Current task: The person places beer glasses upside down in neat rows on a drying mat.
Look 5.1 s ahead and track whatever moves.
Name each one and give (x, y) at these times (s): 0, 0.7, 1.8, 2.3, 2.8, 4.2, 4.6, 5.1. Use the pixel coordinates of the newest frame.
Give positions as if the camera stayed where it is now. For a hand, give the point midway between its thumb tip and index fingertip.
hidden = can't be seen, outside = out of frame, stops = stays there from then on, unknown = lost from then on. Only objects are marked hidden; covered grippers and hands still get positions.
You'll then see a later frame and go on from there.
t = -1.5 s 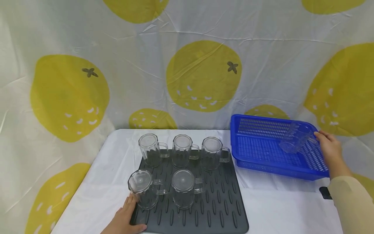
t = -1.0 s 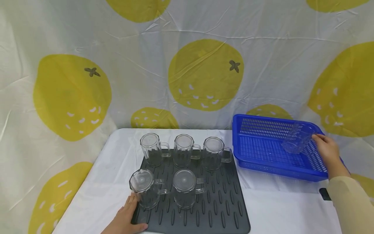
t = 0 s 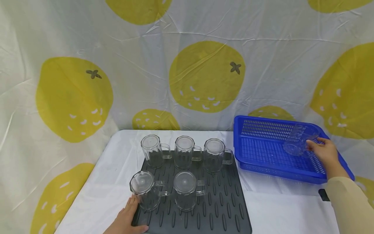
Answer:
clear glass beer mug: (300, 140) (303, 143) (296, 136) (289, 133) (278, 130) (247, 143) (239, 149) (230, 157)
right hand: (321, 140) (319, 138) (316, 131) (311, 129) (305, 125) (275, 137) (267, 143) (258, 151)

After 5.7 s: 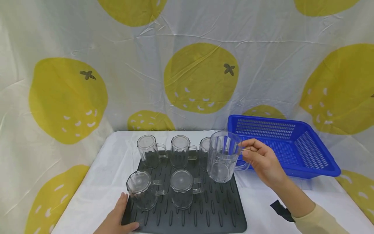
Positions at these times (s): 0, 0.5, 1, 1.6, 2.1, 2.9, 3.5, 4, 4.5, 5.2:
clear glass beer mug: (223, 157) (222, 159) (225, 159) (223, 160) (219, 172) (217, 176) (219, 182) stops
left hand: (135, 209) (159, 193) (210, 183) (221, 171) (218, 160) (221, 162) (220, 162) (220, 163) (221, 168) (224, 177)
right hand: (247, 150) (246, 154) (250, 155) (248, 160) (246, 172) (243, 182) (248, 173) (249, 170) (249, 169) (246, 165)

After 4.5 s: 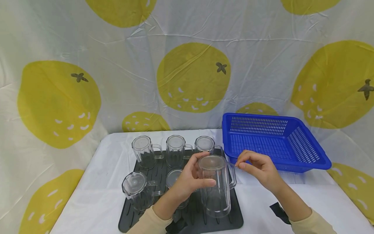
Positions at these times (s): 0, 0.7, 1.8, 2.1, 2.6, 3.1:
clear glass beer mug: (215, 185) (216, 183) (218, 187) (217, 190) stops
left hand: (216, 166) (219, 175) (222, 183) (223, 186) (221, 188) (220, 188)
right hand: (243, 167) (240, 162) (234, 177) (234, 181) stops

